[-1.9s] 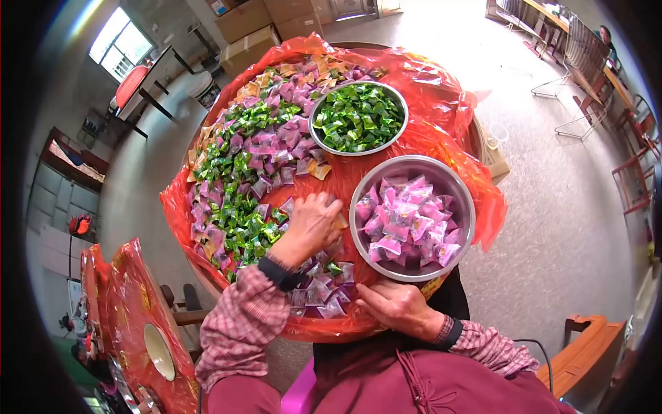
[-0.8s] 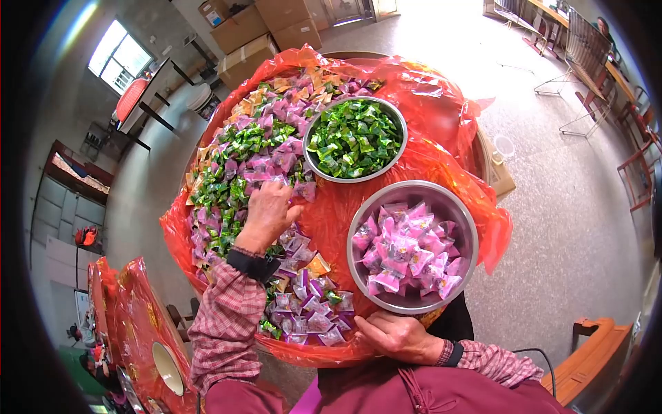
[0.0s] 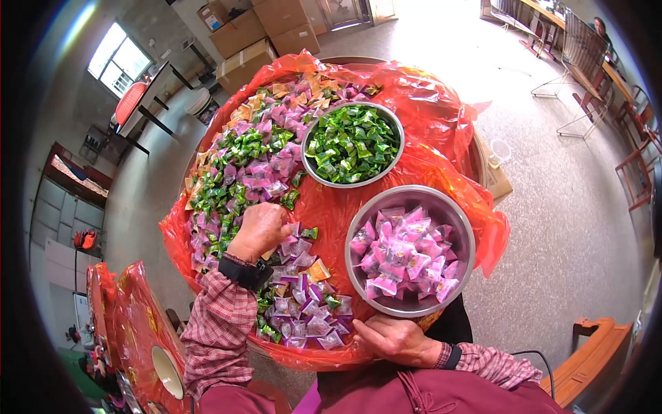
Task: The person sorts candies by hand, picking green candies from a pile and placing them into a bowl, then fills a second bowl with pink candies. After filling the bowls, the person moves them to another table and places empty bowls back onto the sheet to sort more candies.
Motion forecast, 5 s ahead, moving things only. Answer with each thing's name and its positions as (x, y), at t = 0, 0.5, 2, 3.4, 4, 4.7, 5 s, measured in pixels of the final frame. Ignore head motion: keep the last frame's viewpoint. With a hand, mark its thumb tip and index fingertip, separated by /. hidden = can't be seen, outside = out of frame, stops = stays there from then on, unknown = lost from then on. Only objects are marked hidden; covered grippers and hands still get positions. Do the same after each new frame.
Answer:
metal bowl of green candies: (353, 145) (353, 145) (335, 171) stops
left hand: (287, 234)/(276, 229) (324, 175)/(332, 171) (330, 308)/(333, 302) (248, 324)/(246, 317) (251, 309)/(243, 300) (293, 182)/(282, 170) (227, 284)/(227, 280)

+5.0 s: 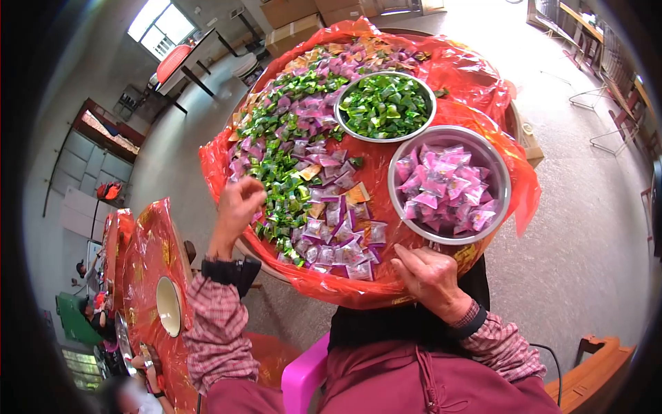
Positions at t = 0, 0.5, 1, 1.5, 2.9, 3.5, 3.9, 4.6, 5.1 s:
green wrapped candy: hidden (271, 217) (343, 89) hidden hidden hidden hidden hidden hidden
green wrapped candy: hidden hidden hidden hidden hidden (289, 174) (351, 98) hidden hidden
left hand: (263, 194)/(263, 192) (273, 221)/(265, 215) (340, 90)/(335, 90) (272, 193)/(268, 196) (293, 168)/(294, 166) (291, 172)/(289, 169) (347, 89)/(344, 83) (292, 194)/(291, 193) (294, 189)/(291, 189)

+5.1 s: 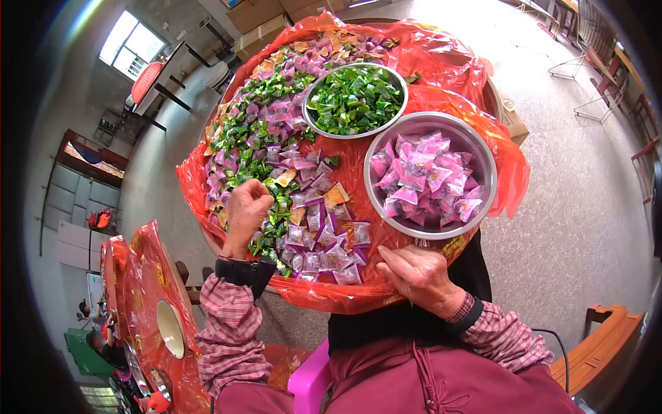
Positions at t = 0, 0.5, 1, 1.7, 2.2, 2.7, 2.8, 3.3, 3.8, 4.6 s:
green wrapped candy: hidden hidden hidden (278, 213) (311, 119) hidden hidden hidden hidden hidden
green wrapped candy: hidden hidden hidden hidden hidden hidden hidden (273, 232) (279, 232) (314, 92)
left hand: (271, 199)/(268, 199) (281, 203)/(270, 203) (300, 94)/(295, 96) (275, 216)/(270, 213) (307, 120)/(307, 124) (283, 152)/(284, 151) (265, 181)/(267, 181) (274, 241)/(268, 228) (274, 239)/(276, 226) (297, 99)/(299, 101)

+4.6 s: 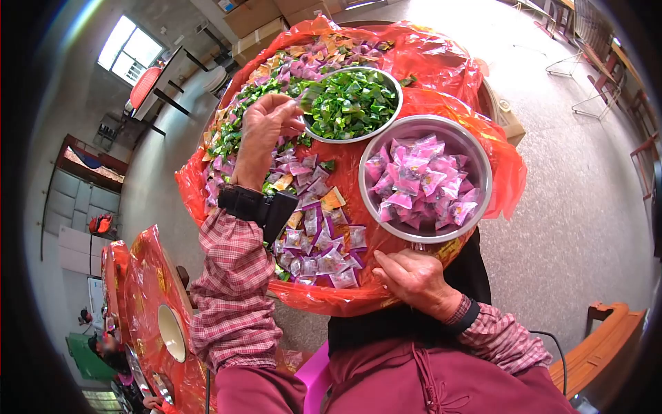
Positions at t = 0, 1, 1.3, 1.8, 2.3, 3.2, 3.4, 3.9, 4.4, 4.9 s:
green wrapped candy: hidden (259, 226) (282, 148) hidden hidden hidden hidden hidden hidden hidden
green wrapped candy: hidden hidden hidden hidden (275, 234) (309, 110) hidden hidden hidden hidden
green wrapped candy: hidden hidden hidden hidden hidden hidden hidden (260, 225) (246, 194) hidden
left hand: (291, 105)/(294, 108) (261, 235)/(253, 236) (282, 152)/(279, 156) (287, 151)/(285, 149) (270, 242)/(269, 233) (293, 107)/(288, 106) (265, 167)/(263, 165) (268, 232)/(254, 232) (246, 203)/(241, 206) (285, 147)/(281, 141)

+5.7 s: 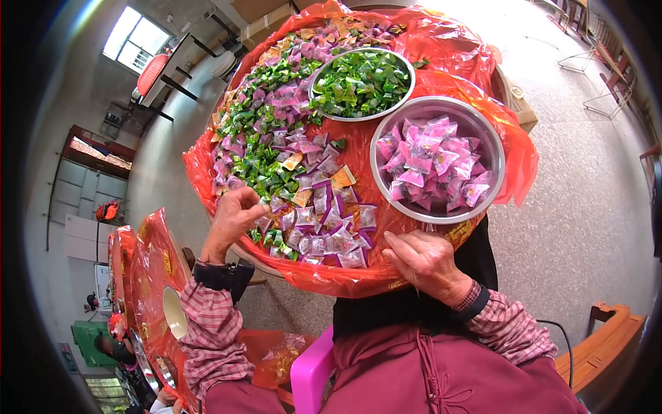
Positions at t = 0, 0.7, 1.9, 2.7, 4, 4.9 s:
green wrapped candy: (264, 203) (324, 86) hidden hidden hidden hidden
green wrapped candy: hidden hidden hidden (270, 234) (344, 66) hidden
left hand: (265, 208)/(259, 210) (324, 89)/(318, 87) (348, 72)/(342, 71) (261, 229)/(259, 222) (345, 71)/(344, 63) (285, 237)/(274, 232)

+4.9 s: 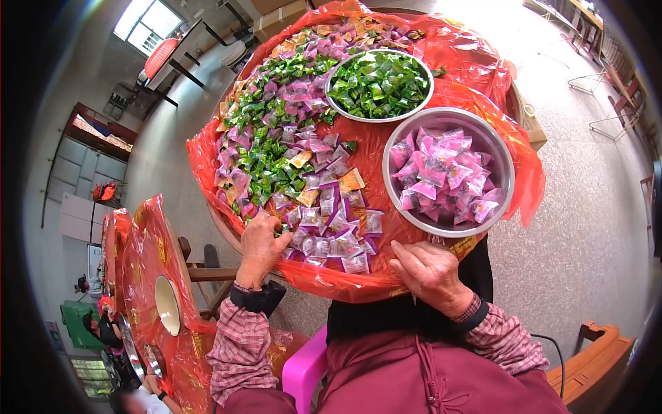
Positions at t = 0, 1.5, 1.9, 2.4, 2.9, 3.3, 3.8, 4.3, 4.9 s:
small bunch of green wrapped candies: hidden (275, 220) (243, 208) (255, 223) (261, 229) (333, 89) hidden hidden hidden
left hand: (288, 235)/(277, 230) (282, 224)/(274, 215) (237, 207)/(245, 197) (255, 226)/(251, 220) (264, 229)/(259, 226) (336, 92)/(332, 87) (309, 123)/(304, 118) (295, 190)/(293, 180) (291, 199)/(290, 184)

